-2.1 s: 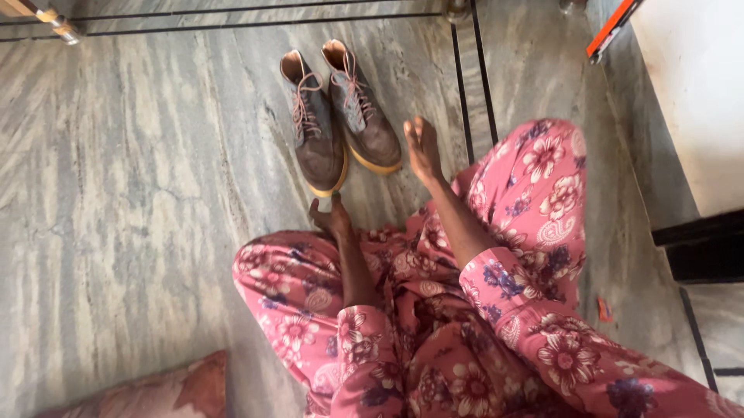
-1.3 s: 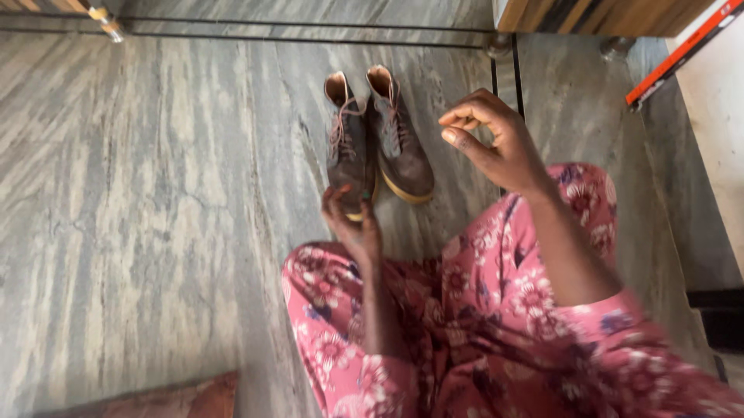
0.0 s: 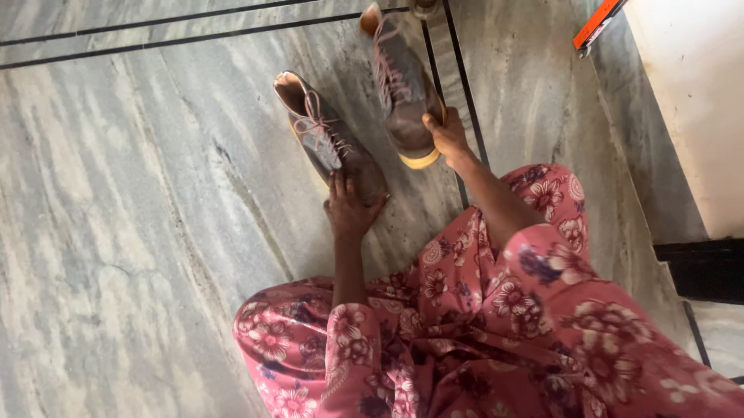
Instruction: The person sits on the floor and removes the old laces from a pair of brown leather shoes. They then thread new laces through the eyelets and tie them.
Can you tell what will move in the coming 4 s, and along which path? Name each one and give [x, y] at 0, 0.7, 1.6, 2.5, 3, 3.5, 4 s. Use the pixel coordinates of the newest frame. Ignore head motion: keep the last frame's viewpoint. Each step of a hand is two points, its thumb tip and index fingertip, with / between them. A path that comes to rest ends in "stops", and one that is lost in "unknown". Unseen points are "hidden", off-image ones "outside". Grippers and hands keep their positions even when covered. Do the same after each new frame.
brown leather boot: [402, 93] [351, 142] [360, 172] [376, 217] [349, 216] [349, 216] [376, 206]
brown leather boot: [331, 145] [290, 179] [248, 169] stops
pinkish-brown shoelace: [389, 72] [339, 124] [346, 154] [371, 193] [341, 202] [353, 200] [362, 200]
pinkish-brown shoelace: [319, 125] [271, 161] [236, 144] stops
left hand: [387, 194]/[354, 168] [330, 205]/[287, 202] [351, 162]/[327, 152] [332, 167]/[331, 164] [224, 222]/[224, 225] [266, 197]/[267, 190] [344, 185]/[346, 176]
right hand: [423, 111]/[433, 107] [381, 143]/[394, 119] [428, 231]/[418, 208] [378, 202]/[376, 197] [436, 165]/[449, 166] [428, 151]/[432, 132] [358, 181]/[357, 175]

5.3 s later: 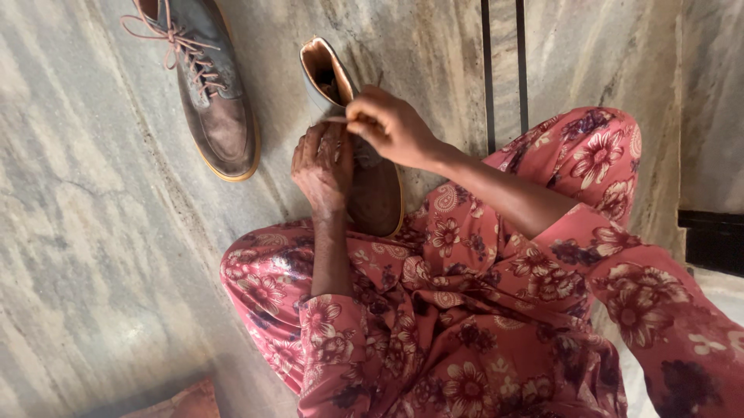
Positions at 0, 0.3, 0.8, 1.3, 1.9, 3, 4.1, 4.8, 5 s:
brown leather boot: [362, 157] [360, 151] [360, 157] [361, 158] [362, 148] [368, 143] [367, 157] [371, 164] [371, 162]
pinkish-brown shoelace: [338, 121] [343, 96] [342, 94] [339, 113] [351, 131] [368, 126] [351, 141] [369, 146] [371, 144]
left hand: [342, 129]/[337, 116] [342, 128]/[339, 118] [336, 133]/[341, 118] [339, 135]/[339, 122] [326, 134]/[325, 124] [229, 157]/[205, 156] [289, 164]/[295, 161] [369, 152]/[363, 113] [356, 142]/[347, 116]
right hand: [351, 125]/[353, 118] [365, 97]/[375, 83] [359, 124]/[358, 116] [353, 129]/[355, 118] [380, 112]/[382, 113] outside [366, 139]/[364, 117] [383, 150]/[383, 156] [421, 143]/[414, 151]

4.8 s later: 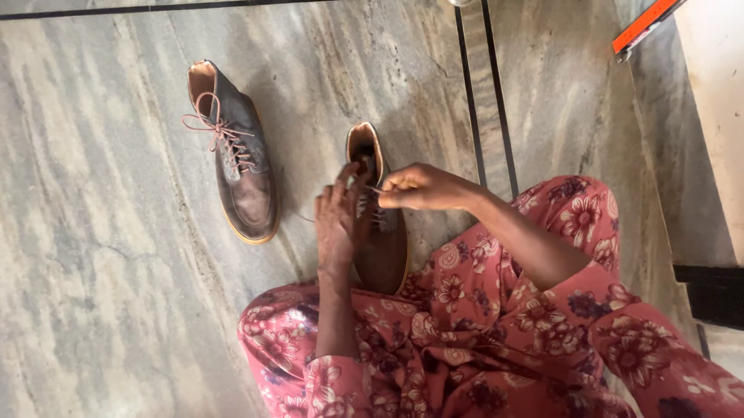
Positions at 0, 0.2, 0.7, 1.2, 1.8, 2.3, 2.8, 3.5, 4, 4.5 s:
pinkish-brown shoelace: [373, 200] [377, 201] [374, 206] [374, 211] [368, 204] [374, 196] [368, 213] [354, 206] [367, 202] [362, 199]
left hand: [374, 206]/[368, 172] [362, 198]/[354, 175] [362, 196]/[360, 174] [361, 206]/[372, 194] [311, 201]/[309, 182] [359, 201]/[355, 183] [371, 214]/[373, 205] [322, 198]/[279, 178] [333, 201]/[332, 176] [345, 203]/[340, 174]
right hand: [387, 205]/[387, 209] [421, 200]/[415, 207] [388, 176]/[377, 160] [389, 191]/[377, 182] [394, 205]/[377, 177] [514, 154]/[489, 162] [381, 215]/[362, 192] [375, 215]/[367, 185] [376, 197]/[376, 185] [380, 198]/[375, 208]

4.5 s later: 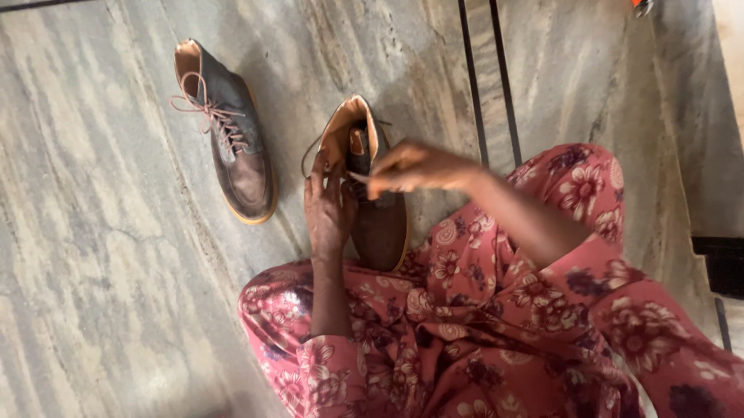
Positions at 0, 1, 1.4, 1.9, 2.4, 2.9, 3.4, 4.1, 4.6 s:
brown leather boot: [370, 195] [382, 190] [376, 188] [383, 182] [378, 192] [383, 177] [378, 189] [379, 184] [367, 161]
pinkish-brown shoelace: [360, 182] [382, 185] [364, 184] [343, 169] [372, 177] [398, 173] [357, 188] [341, 188] [399, 137]
left hand: [345, 187]/[339, 156] [376, 184]/[377, 169] [301, 198]/[309, 197] [288, 179]/[254, 166] [356, 186]/[350, 158] [371, 189]/[374, 183] [282, 198]/[291, 200] [307, 195]/[294, 177] [365, 189]/[346, 159]
right hand: [379, 180]/[375, 191] [401, 174]/[370, 146] [399, 172]/[374, 157] [379, 190]/[359, 161] [375, 169]/[362, 147] [446, 76]/[451, 72] [387, 184]/[367, 172] [369, 199]/[361, 166] [494, 52]/[452, 63]

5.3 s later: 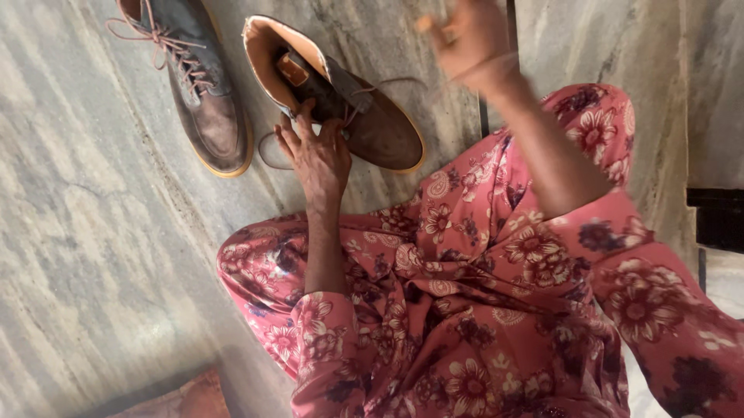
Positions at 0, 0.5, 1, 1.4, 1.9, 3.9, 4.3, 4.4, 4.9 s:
brown leather boot: [343, 102] [346, 97] [348, 95] [351, 98] [362, 95] [380, 94] [376, 88] [374, 80] [338, 58]
pinkish-brown shoelace: [370, 93] [288, 127] [264, 184] [325, 141] [407, 56] hidden outside outside [460, 42]
pinkish-brown shoelace: [169, 48] [169, 48] [169, 48] [169, 48] [169, 48] [169, 48] [169, 48] [169, 48] [188, 48]
left hand: [340, 135]/[340, 125] [151, 191]/[156, 184] [76, 330]/[69, 326] [215, 176]/[206, 161] [340, 132]/[340, 128] [303, 142]/[288, 121] [383, 155]/[325, 115] [381, 148]/[322, 108] [266, 140]/[221, 117]
right hand: [422, 28]/[453, 40] [370, 108]/[350, 93] [367, 111]/[359, 102] [356, 96]/[359, 99] outside unknown

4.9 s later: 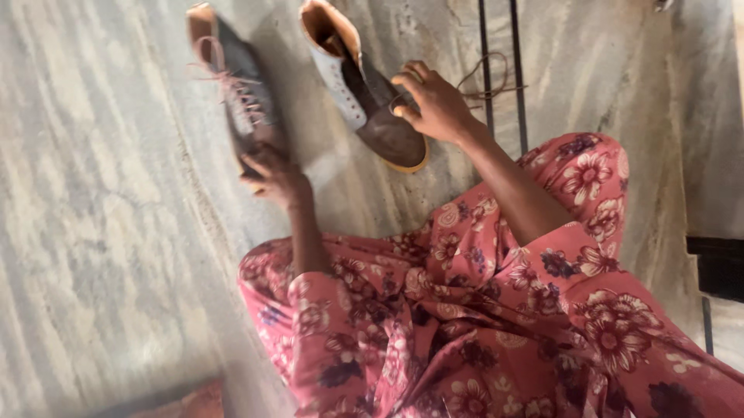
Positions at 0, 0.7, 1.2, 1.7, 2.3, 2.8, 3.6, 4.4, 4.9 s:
brown leather boot: [364, 93] [384, 68] stops
brown leather boot: [244, 102] [348, 150] [357, 151] [358, 152] [369, 167] [362, 159] [358, 164] [359, 157] [362, 158]
pinkish-brown shoelace: [232, 84] [327, 125] [334, 127] [339, 129] [352, 151] [351, 158] [344, 146] [373, 124] [350, 143]
left hand: [291, 166]/[254, 143] [339, 149]/[314, 142] [349, 140]/[322, 135] [346, 150]/[343, 143] [354, 159]/[345, 152] [345, 159]/[336, 152] [350, 155]/[331, 131] [340, 149]/[332, 130] [345, 152]/[338, 137]
right hand: [397, 116]/[396, 85] [375, 143]/[374, 118] [369, 154]/[361, 122] [368, 155]/[361, 127] [382, 175]/[383, 172] [474, 246]/[468, 252] [357, 159]/[360, 158] [484, 42]/[465, 61] [352, 150]/[356, 139]

